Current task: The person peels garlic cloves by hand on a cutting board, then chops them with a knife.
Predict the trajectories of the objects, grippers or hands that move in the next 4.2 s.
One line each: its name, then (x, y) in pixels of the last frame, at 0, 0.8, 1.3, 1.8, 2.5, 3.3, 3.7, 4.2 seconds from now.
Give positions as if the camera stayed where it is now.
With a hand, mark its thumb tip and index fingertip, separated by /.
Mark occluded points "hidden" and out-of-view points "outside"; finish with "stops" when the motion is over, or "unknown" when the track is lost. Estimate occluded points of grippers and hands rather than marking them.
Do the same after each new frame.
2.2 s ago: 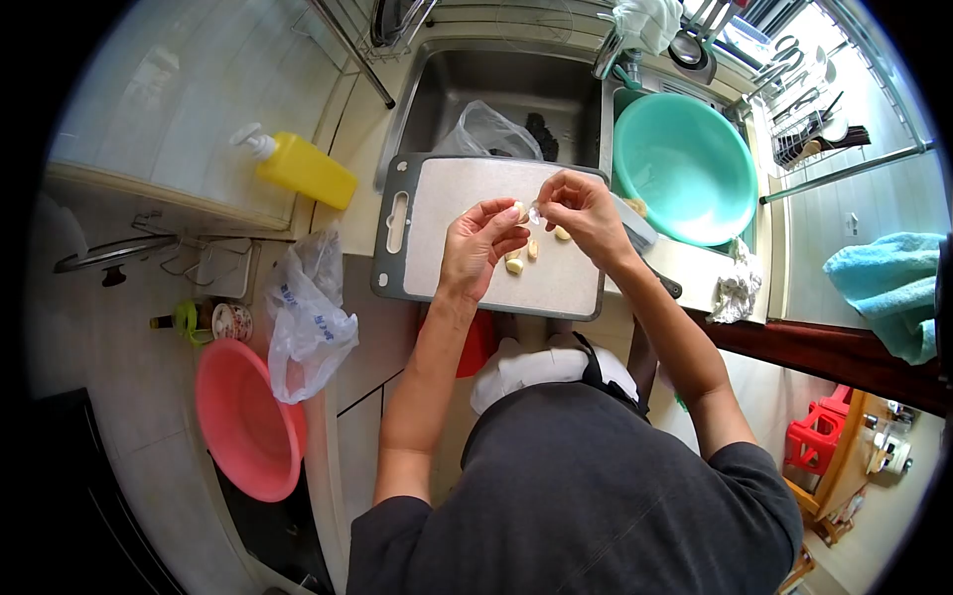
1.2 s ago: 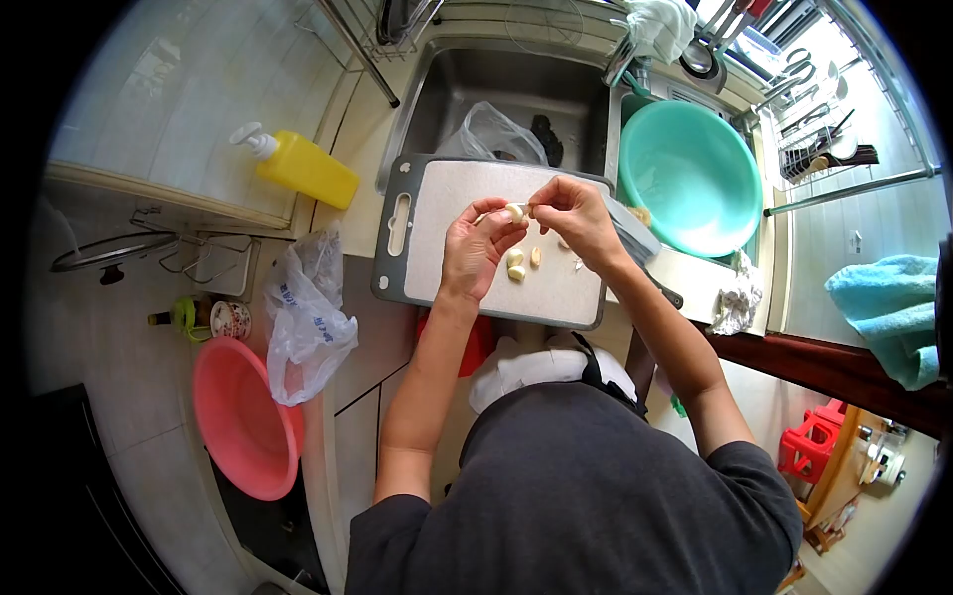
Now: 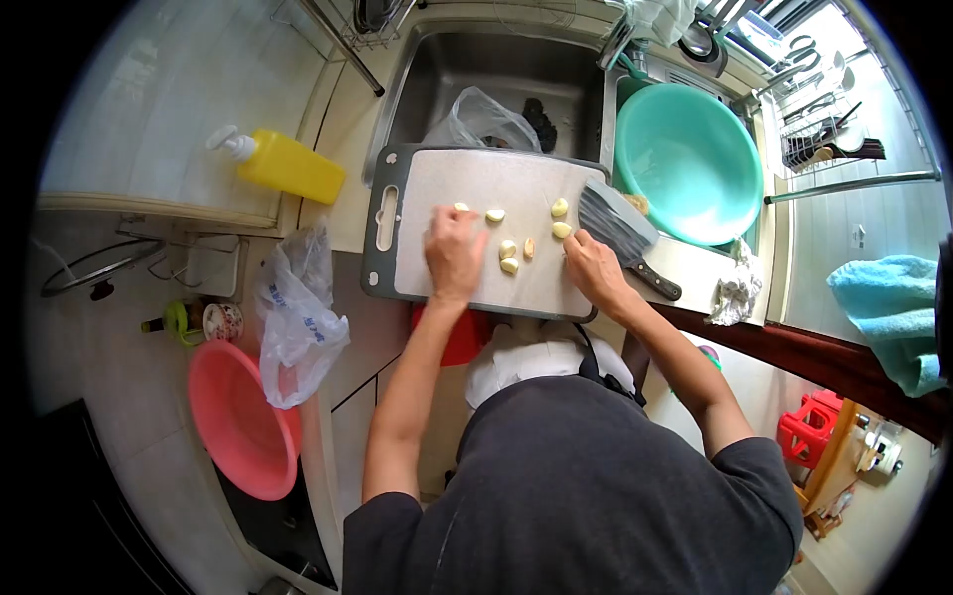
slender garlic clove: (529, 248) (540, 227) (539, 228) (536, 221) (527, 216) (532, 214) (523, 207) (520, 210)
left hand: (489, 233)/(477, 218) (542, 235)/(542, 227) (537, 234)/(538, 229) (524, 227)/(530, 219) (524, 225)/(522, 204) (524, 225)/(525, 209) (517, 218)/(513, 205) (513, 218)/(508, 209)
right hand: (570, 258)/(571, 247) (552, 227)/(551, 231) (551, 228)/(546, 232) (549, 217)/(545, 220) (550, 223)/(547, 223) (547, 211)/(543, 215) (545, 211)/(537, 212) (545, 213)/(548, 218)

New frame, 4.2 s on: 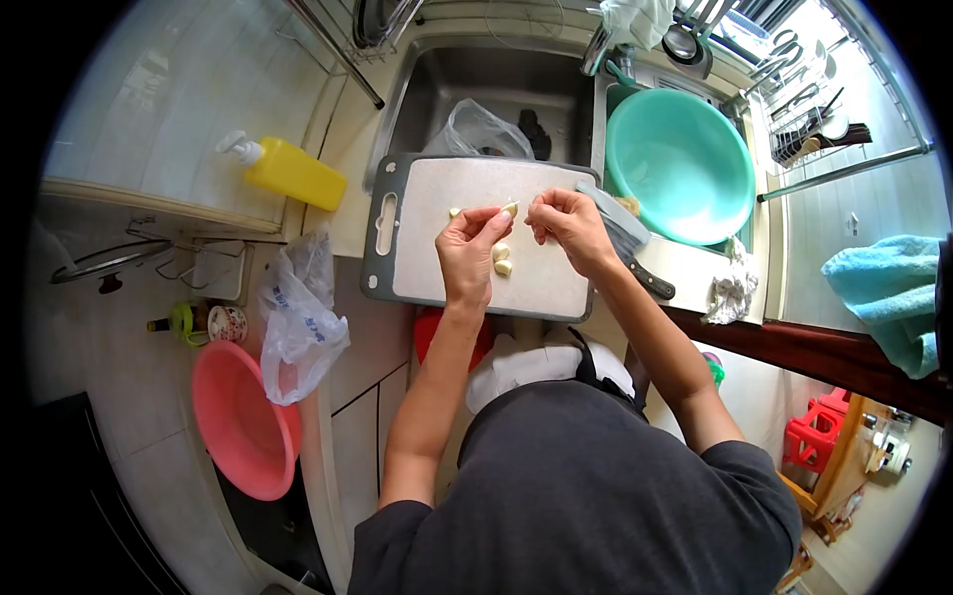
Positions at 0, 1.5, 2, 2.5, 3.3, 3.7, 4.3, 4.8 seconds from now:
slender garlic clove: (509, 210) (499, 212) (502, 212) (507, 219) (510, 224) (494, 210) (491, 209) (441, 240)
left hand: (502, 216)/(497, 208) (488, 213)/(497, 205) (485, 210)/(493, 200) (505, 218)/(507, 209) (512, 223)/(509, 216) (487, 214)/(487, 203) (478, 213)/(480, 209) (430, 238)/(433, 236)
right hand: (533, 211)/(535, 217) (524, 213)/(522, 216) (531, 211)/(534, 213) (520, 210)/(519, 205) (518, 226)/(520, 217) (527, 220)/(528, 225) (510, 205)/(503, 208) (525, 217)/(526, 212)

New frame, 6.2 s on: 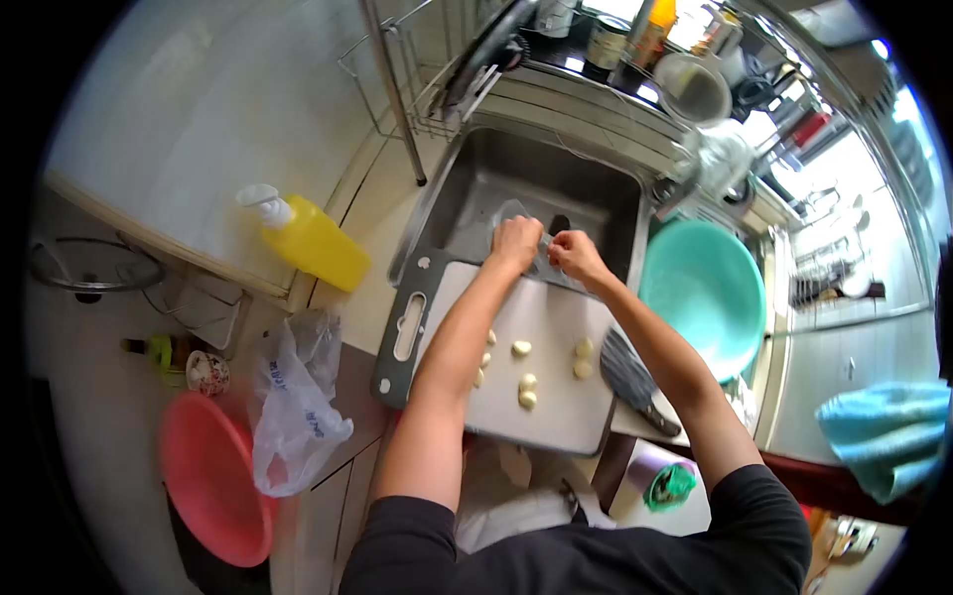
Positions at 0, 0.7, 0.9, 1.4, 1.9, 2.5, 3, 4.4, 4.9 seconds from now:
cleaver with dark handle: (631, 378) (631, 378) (631, 378) (631, 378) (631, 378) (631, 378) (635, 374) (598, 383) (629, 381)
left hand: (529, 237)/(535, 236) (513, 243)/(510, 235) (516, 242)/(516, 235) (496, 242)/(499, 236) (510, 231)/(508, 227) (520, 247)/(528, 244) (575, 278)/(582, 273) (581, 378)/(584, 372) (555, 346)/(557, 344)
right hand: (548, 246)/(548, 254) (518, 246)/(513, 253) (520, 238)/(504, 245) (515, 240)/(514, 246) (510, 229)/(505, 241) (672, 359)/(670, 339) (654, 408)/(655, 377) (617, 432)/(621, 409) (642, 418)/(643, 395)

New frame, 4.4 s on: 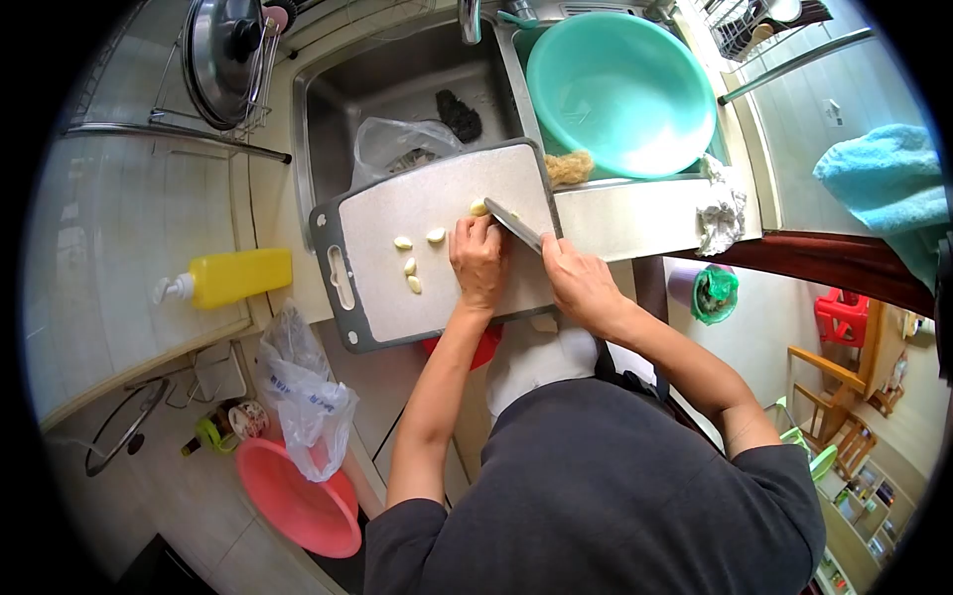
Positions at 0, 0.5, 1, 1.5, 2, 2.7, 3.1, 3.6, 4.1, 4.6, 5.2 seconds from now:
cleaver with dark handle: (520, 231) (552, 212) (597, 210) (610, 209) (638, 211) (545, 230) (536, 229) (530, 233) (535, 225) (531, 225) (521, 224)
left hand: (502, 235)/(500, 227) (451, 220)/(455, 217) (514, 208)/(511, 202) (501, 178)/(495, 172) (390, 136)/(392, 137) (482, 224)/(473, 210) (503, 236)/(492, 222) (502, 235)/(500, 223) (499, 225)/(493, 220) (503, 228)/(497, 221) (496, 234)/(495, 224)
right hand: (561, 274)/(553, 248) (578, 247)/(569, 222) (621, 254)/(611, 234) (630, 254)/(623, 233) (642, 261)/(638, 236) (577, 270)/(565, 240) (570, 266)/(557, 239) (567, 266)/(553, 238) (568, 263)/(558, 236) (562, 264)/(552, 233) (553, 262)/(547, 244)

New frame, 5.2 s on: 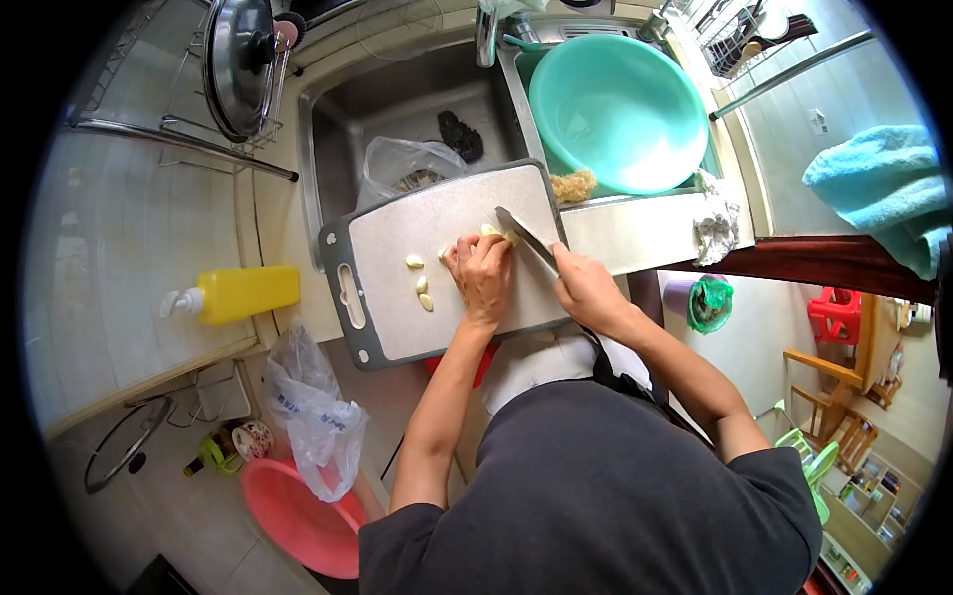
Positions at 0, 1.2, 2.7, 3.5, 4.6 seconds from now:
cleaver with dark handle: (530, 241) (527, 246) (514, 245) (494, 240) (495, 240)
left hand: (508, 251)/(507, 241) (506, 253)/(505, 245) (497, 258)/(493, 253) (490, 262)/(492, 253) (472, 284)/(460, 274)
right hand: (565, 276)/(559, 259) (561, 281)/(557, 263) (543, 281)/(541, 265) (530, 277)/(528, 262) (532, 270)/(529, 255)

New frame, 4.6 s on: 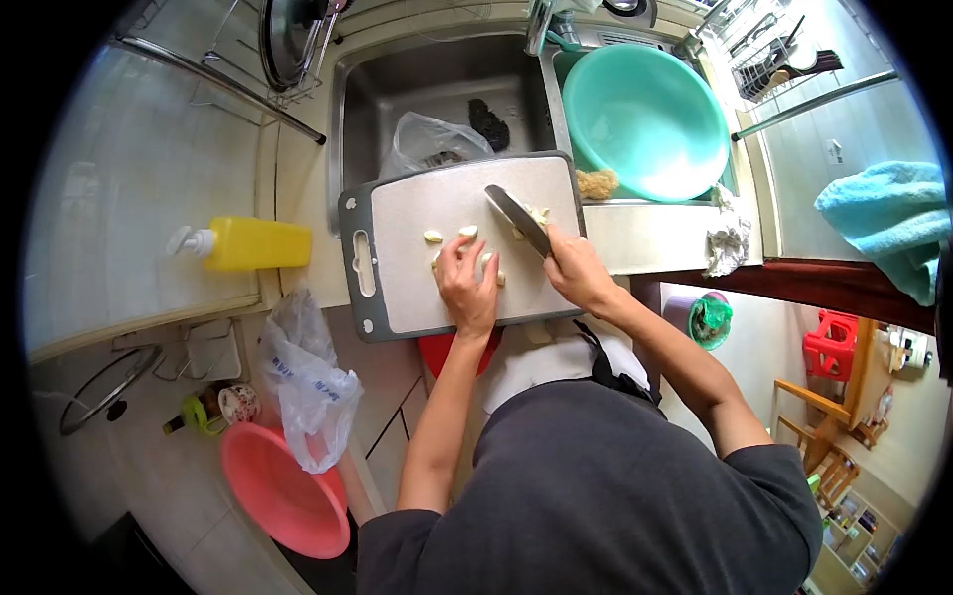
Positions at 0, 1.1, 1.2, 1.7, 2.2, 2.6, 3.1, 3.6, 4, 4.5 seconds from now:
cleaver with dark handle: (521, 222) (524, 222) (519, 225) (505, 220) (506, 219) (505, 221) (527, 206) (556, 222) (542, 207) (541, 202)
garlic clove: (487, 260) (514, 235) (512, 233) hidden hidden hidden hidden hidden hidden hidden
garlic clove: (500, 278) hidden hidden hidden hidden (516, 240) (516, 242) hidden hidden hidden
left hand: (493, 263)/(482, 250) (509, 244)/(508, 238) (509, 244)/(508, 238) (508, 247)/(509, 241) (506, 242)/(508, 235) (507, 243)/(509, 239) (520, 252)/(500, 238) (522, 227)/(512, 213) (521, 221)/(518, 211) (504, 228)/(502, 220)
right hand: (554, 256)/(553, 241) (554, 259)/(552, 239) (551, 260)/(549, 240) (544, 258)/(544, 247) (541, 253)/(540, 239) (544, 257)/(540, 241) (561, 246)/(558, 229) (589, 254)/(588, 244) (576, 239)/(574, 224) (573, 233)/(573, 223)

